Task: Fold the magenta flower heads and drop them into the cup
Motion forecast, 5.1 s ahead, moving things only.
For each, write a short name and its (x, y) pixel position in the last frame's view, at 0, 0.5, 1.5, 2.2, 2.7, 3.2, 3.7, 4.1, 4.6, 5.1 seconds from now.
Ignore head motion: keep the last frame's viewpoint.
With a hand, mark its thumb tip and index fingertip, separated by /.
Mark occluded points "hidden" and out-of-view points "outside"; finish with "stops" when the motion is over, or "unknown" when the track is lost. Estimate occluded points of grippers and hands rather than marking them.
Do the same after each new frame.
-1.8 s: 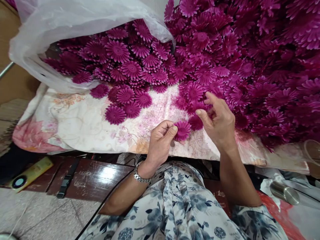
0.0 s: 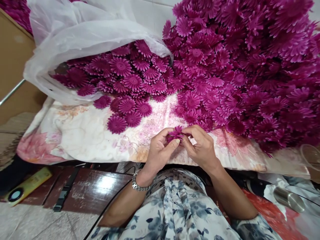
magenta flower head stack: (177, 135) (175, 134) (170, 138) (177, 140) (177, 140) (177, 139) (182, 140) (183, 143) (180, 136) (183, 138)
left hand: (180, 139)/(179, 134) (178, 135)/(178, 134) (171, 135)/(168, 146) (181, 142)/(182, 143) (178, 141)/(178, 144) (178, 140)/(177, 137) (184, 141)/(182, 140) (184, 141)/(181, 144) (178, 136)/(175, 137) (181, 139)/(181, 137)
right hand: (184, 135)/(181, 135) (203, 120)/(205, 111) (201, 120)/(200, 121) (181, 136)/(180, 139) (203, 117)/(206, 107) (180, 138)/(181, 138) (186, 133)/(189, 143) (187, 134)/(185, 136) (204, 125)/(198, 120) (180, 139)/(182, 138)

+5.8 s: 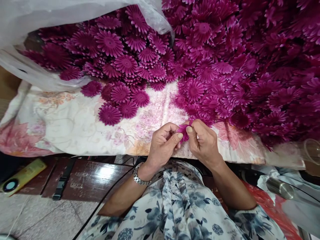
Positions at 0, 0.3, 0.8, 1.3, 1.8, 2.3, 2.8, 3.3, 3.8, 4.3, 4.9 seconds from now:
magenta flower head stack: (184, 132) (187, 133) (186, 118) hidden hidden hidden hidden hidden hidden hidden hidden
magenta flower head stack: (110, 114) (110, 114) (110, 114) (106, 113) (103, 116) (102, 121) (167, 128) (157, 128) hidden hidden hidden
left hand: (184, 133)/(180, 137) (186, 132)/(182, 134) (181, 126)/(186, 117) (113, 115)/(106, 104) (108, 119)/(101, 108) (107, 123)/(96, 114) (164, 112)/(175, 113) (148, 102)/(167, 111) (146, 98)/(155, 80) (164, 99)/(170, 89) (153, 97)/(175, 83)
right hand: (188, 128)/(187, 135) (215, 117)/(206, 113) (196, 126)/(192, 115) (196, 119)/(195, 107) (202, 121)/(199, 108) (190, 131)/(186, 119) (173, 135)/(168, 133) (187, 134)/(179, 122) (159, 111)/(148, 89) (168, 94)/(158, 80) (167, 117)/(158, 92)

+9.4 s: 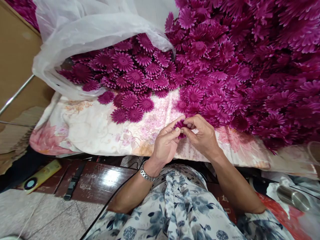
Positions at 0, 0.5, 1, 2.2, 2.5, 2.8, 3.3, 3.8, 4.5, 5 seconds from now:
magenta flower head stack: (181, 127) (178, 125) (180, 125) (184, 126) (185, 123) (185, 124) (182, 123) (186, 111) (181, 112) (181, 112)
left hand: (182, 128)/(186, 117) (181, 123)/(181, 116) (182, 122)/(185, 115) (187, 124)/(189, 116) (184, 118)/(187, 112) (184, 118)/(187, 111) (182, 119)/(184, 111) (187, 106)/(189, 99) (190, 105)/(188, 103) (190, 107)/(189, 106)
right hand: (182, 126)/(184, 127) (223, 95)/(217, 97) (181, 125)/(182, 125) (182, 126)/(183, 132) (226, 85)/(223, 85) (186, 120)/(187, 122) (212, 87)/(214, 76) (191, 102)/(188, 104) (200, 97)/(197, 99) (192, 105)/(189, 92)

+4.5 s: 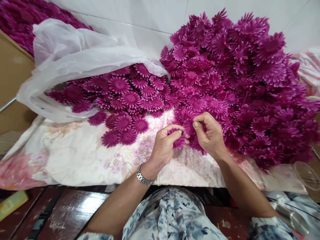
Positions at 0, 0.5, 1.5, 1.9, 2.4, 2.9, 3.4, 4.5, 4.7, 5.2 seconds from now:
magenta flower head stack: (177, 138) (178, 138) (167, 134) (177, 137) (176, 138) (181, 141) (180, 143) (180, 146) (180, 149) (182, 163)
single magenta flower head: hidden hidden hidden hidden hidden hidden hidden (226, 102) (229, 100) (218, 114)
left hand: (186, 131)/(184, 129) (186, 133)/(185, 131) (176, 125)/(173, 127) (186, 131)/(183, 131) (178, 136)/(177, 125) (184, 142)/(184, 130) (180, 143)/(180, 131) (177, 146)/(179, 135) (177, 147)/(181, 140) (192, 141)/(192, 132)
right hand: (195, 124)/(193, 125) (188, 132)/(185, 118) (196, 129)/(203, 136) (202, 125)/(198, 116) (238, 100)/(244, 89) (184, 139)/(183, 139) (180, 143)/(180, 140) (225, 104)/(223, 106) (234, 100)/(233, 105) (215, 118)/(225, 123)

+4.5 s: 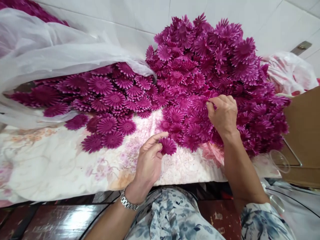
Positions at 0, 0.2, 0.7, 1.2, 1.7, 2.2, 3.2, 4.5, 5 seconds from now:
magenta flower head stack: (167, 145) (167, 148) (169, 162) (169, 155) (169, 159) (162, 151) (167, 148) (169, 142) (170, 145)
single magenta flower head: (210, 100) (212, 98) (201, 111) hidden hidden hidden hidden hidden hidden
left hand: (165, 145)/(167, 135) (165, 146)/(168, 139) (178, 139)/(178, 130) (174, 136)/(176, 139) (178, 139)/(178, 137) (157, 128)/(166, 132) (170, 146)/(169, 145) (166, 141)/(167, 140) (172, 142)/(170, 142)
right hand: (209, 102)/(208, 104) (217, 98)/(216, 103) (199, 115)/(208, 120) (212, 97)/(215, 100) (189, 113)/(185, 113) (162, 157)/(166, 157) (171, 139)/(167, 142) (200, 102)/(202, 107) (177, 137)/(175, 142)

